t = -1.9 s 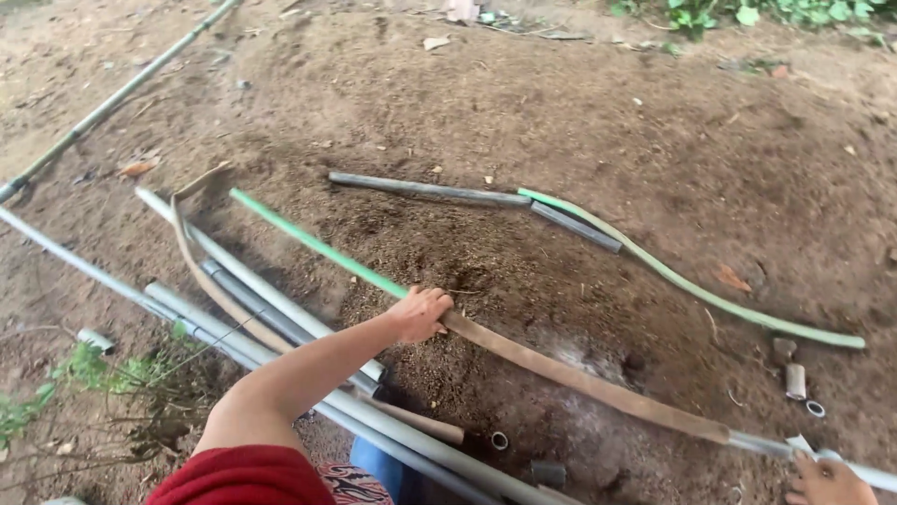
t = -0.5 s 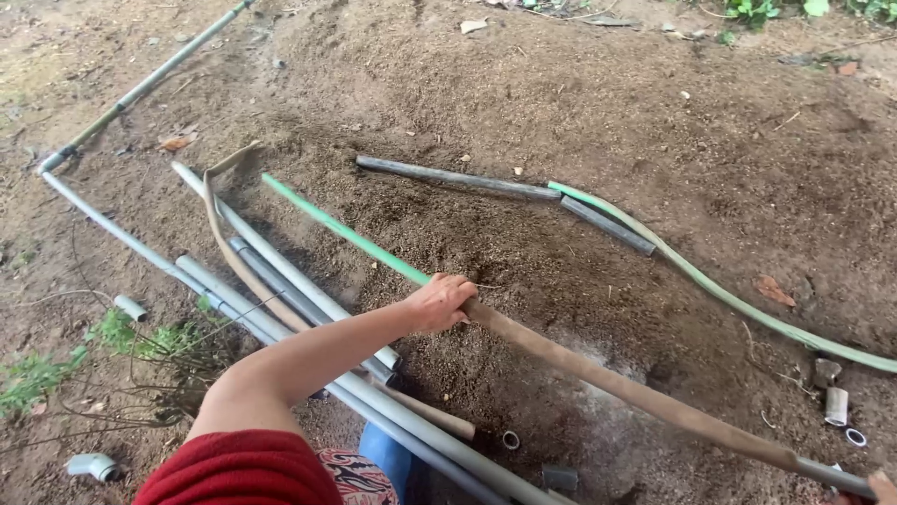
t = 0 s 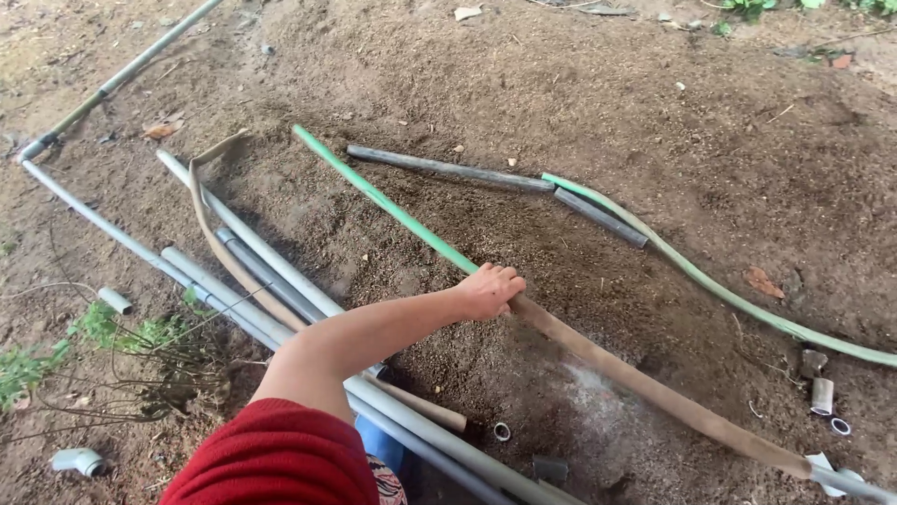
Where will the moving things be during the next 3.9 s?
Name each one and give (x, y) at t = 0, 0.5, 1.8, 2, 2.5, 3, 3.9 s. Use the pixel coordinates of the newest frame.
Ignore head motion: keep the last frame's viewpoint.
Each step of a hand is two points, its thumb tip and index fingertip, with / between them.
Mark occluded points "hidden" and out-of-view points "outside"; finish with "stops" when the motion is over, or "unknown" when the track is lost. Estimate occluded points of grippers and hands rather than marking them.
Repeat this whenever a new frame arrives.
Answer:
long joined green, tan and grey hose: (617, 369) (633, 382) (618, 378) stops
left hand: (507, 311)/(516, 290) (525, 325)/(531, 310) (430, 285)/(411, 301) (425, 295)/(414, 306) (472, 299)/(477, 285) (505, 320)/(518, 292) (494, 347)/(508, 333)

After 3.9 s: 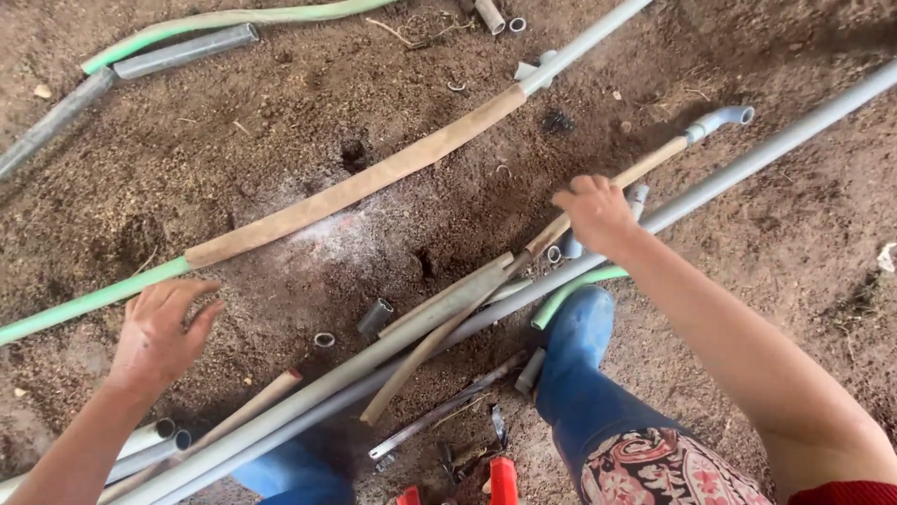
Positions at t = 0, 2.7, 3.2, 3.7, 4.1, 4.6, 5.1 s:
long joined green, tan and grey hose: (350, 191) (350, 191) (350, 191) (350, 191) (338, 201) (339, 214) (356, 216)
light grey straight PVC pipe: (140, 440) (140, 440) outside outside outside outside outside
tan hose with grey elbow fitting: (535, 248) hidden (538, 222) stops
left hand: (219, 312)/(216, 285) (159, 383)/(152, 380) (135, 438)/(117, 419) (110, 386)/(100, 370) (113, 389)/(101, 359) (178, 323)/(151, 292) (176, 313)/(161, 302)

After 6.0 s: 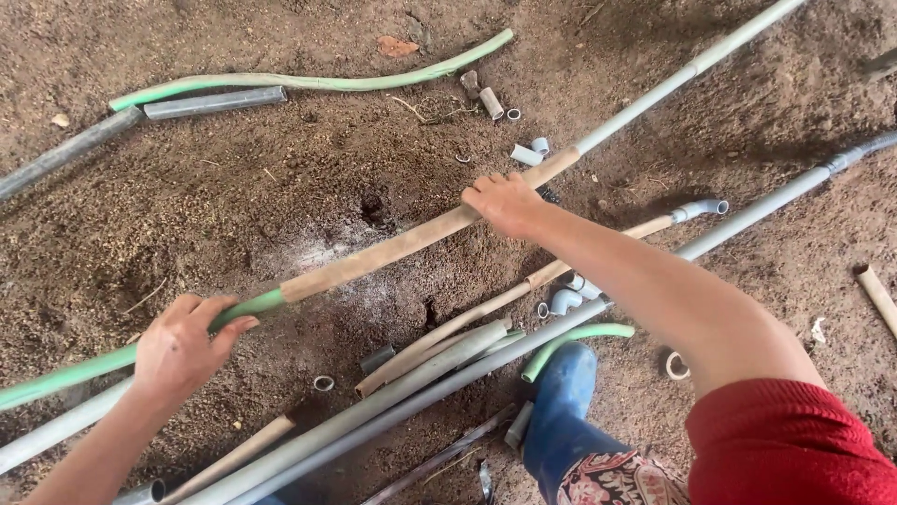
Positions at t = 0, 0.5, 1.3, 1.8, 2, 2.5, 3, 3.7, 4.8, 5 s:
long joined green, tan and grey hose: (413, 240) (453, 215) (503, 192) (539, 179) (536, 183) (547, 138) (570, 161) (572, 152) (429, 211) (417, 222)
left hand: (248, 321)/(235, 296) (319, 296)/(299, 278) (341, 297)/(333, 270) (286, 321)/(277, 294) (276, 324)/(261, 297) (279, 300)/(268, 274) (294, 315)/(289, 286) (296, 313)/(286, 287) (264, 311)/(256, 286) (260, 322)/(252, 303)
right hand: (496, 215)/(477, 214) (537, 186)/(529, 182) (471, 244)/(445, 233) (481, 224)/(471, 218) (480, 226)/(468, 216) (490, 190)/(485, 174) (500, 211)/(498, 194) (502, 181)/(496, 185) (489, 197)/(479, 186) (493, 201)/(482, 186)

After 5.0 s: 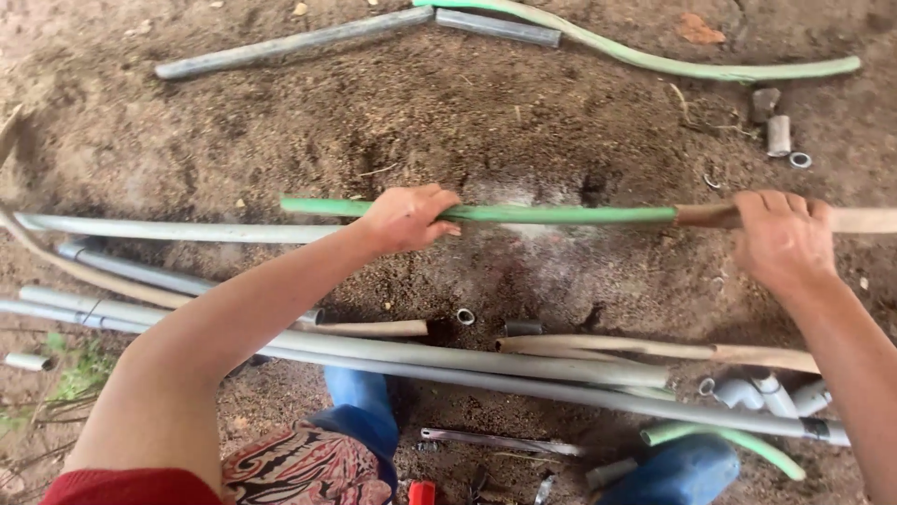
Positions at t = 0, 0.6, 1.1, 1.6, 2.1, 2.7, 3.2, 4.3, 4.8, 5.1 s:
long joined green, tan and grey hose: (694, 215) (684, 215) (683, 216) (664, 215) (665, 221) (525, 223) (562, 226) (622, 217) (687, 234) (719, 222)
light grey straight PVC pipe: (189, 231) (189, 231) (189, 231) (189, 231) (189, 231) (189, 231) (189, 231) (146, 234) (212, 227) (245, 180)
left hand: (456, 228)/(456, 209) (456, 240)/(452, 239) (430, 225)/(430, 223) (419, 240)/(433, 214) (415, 219)/(418, 207) (334, 222)/(334, 215) (225, 231)/(237, 259) (347, 255)/(346, 223) (430, 239)/(440, 203) (466, 239)/(480, 207)
right hand: (741, 234)/(736, 212) (733, 233)/(735, 211) (729, 235)/(730, 219) (726, 235)/(728, 215) (731, 235)/(738, 222) (614, 215)/(613, 198) (468, 233)/(456, 208) (543, 233)/(525, 220) (587, 243)/(568, 226) (618, 224)/(604, 213)

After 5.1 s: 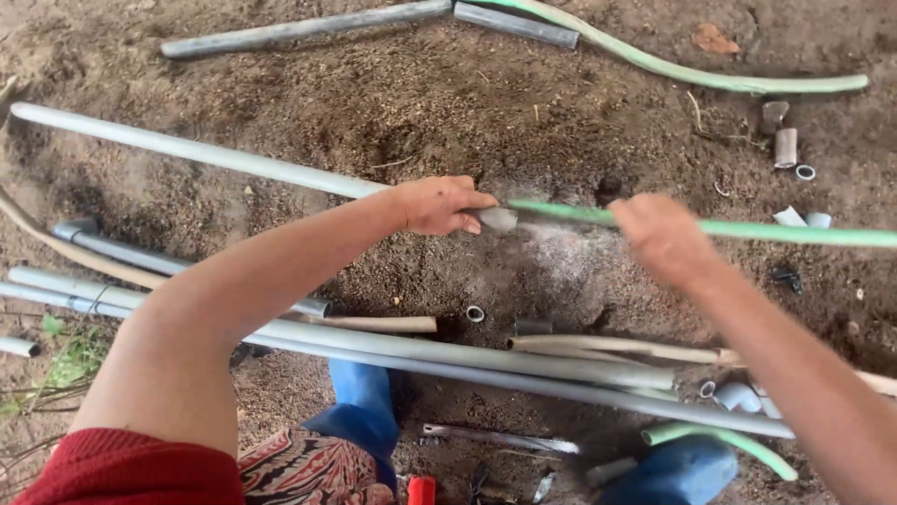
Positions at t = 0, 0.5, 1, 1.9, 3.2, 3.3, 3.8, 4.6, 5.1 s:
long joined green, tan and grey hose: (729, 230) (730, 228) (725, 231) (724, 232) (722, 233) (720, 234) (716, 230) (732, 236) (763, 235)
light grey straight PVC pipe: (259, 166) (274, 158) (268, 163) (272, 163) (273, 159) (271, 160) (276, 168) (282, 184) (319, 188)
left hand: (481, 236)/(494, 204) (472, 218)/(484, 195) (474, 216)/(486, 193) (478, 220)/(489, 195) (481, 212)/(490, 190) (480, 221)/(489, 200) (485, 222)/(495, 196) (502, 230)/(514, 207) (449, 222)/(455, 192)
right hand: (628, 228)/(615, 216) (605, 235)/(596, 213) (608, 230)/(608, 214) (605, 233)/(606, 214) (610, 235)/(611, 215) (609, 236)/(609, 216) (609, 231)/(608, 214) (608, 236)/(605, 222) (803, 207)/(805, 229)

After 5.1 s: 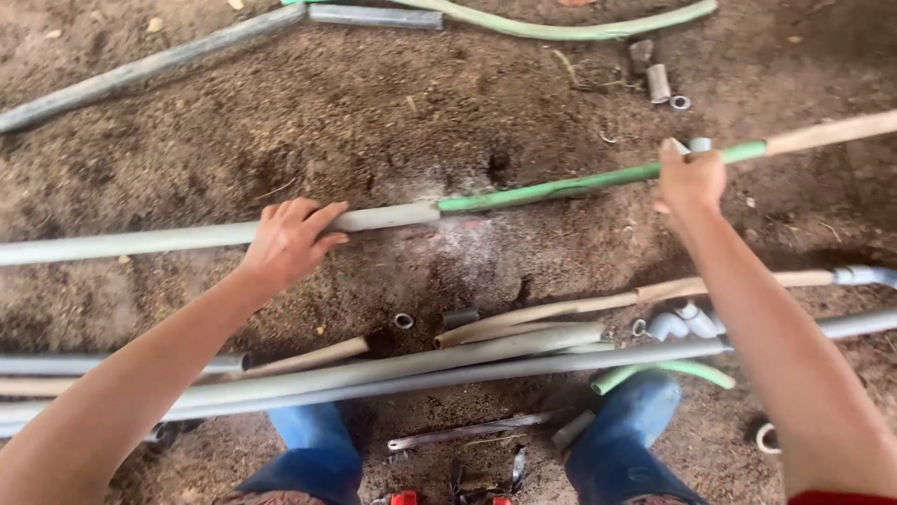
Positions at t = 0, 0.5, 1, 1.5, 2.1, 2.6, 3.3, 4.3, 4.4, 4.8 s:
long joined green, tan and grey hose: (652, 171) (708, 153) (740, 130) (728, 147) (724, 138) (743, 137) (648, 151) stops
light grey straight PVC pipe: (182, 238) (237, 231) (242, 231) (223, 247) (233, 253) (254, 242) (245, 227) stops
tan hose with grey elbow fitting: (642, 295) (642, 295) (642, 295) (642, 295) (642, 295) (642, 295) (636, 297) (574, 272) (570, 273) (587, 276)
left hand: (344, 237)/(343, 203) (332, 241)/(336, 202) (357, 236)/(362, 198) (388, 243)/(392, 207) (400, 241)/(409, 209) (380, 238)/(385, 204) (362, 242)/(363, 229) (381, 350)/(395, 339) (401, 391)/(413, 363) (419, 322)/(428, 279)
right hand: (669, 140)/(677, 159) (677, 158)/(702, 167) (708, 140)/(712, 144) (669, 153)/(675, 172) (679, 140)/(686, 152) (690, 156)/(703, 165) (695, 303)/(685, 282) (598, 276)/(589, 272) (597, 281)/(596, 273) (623, 288)/(608, 263)

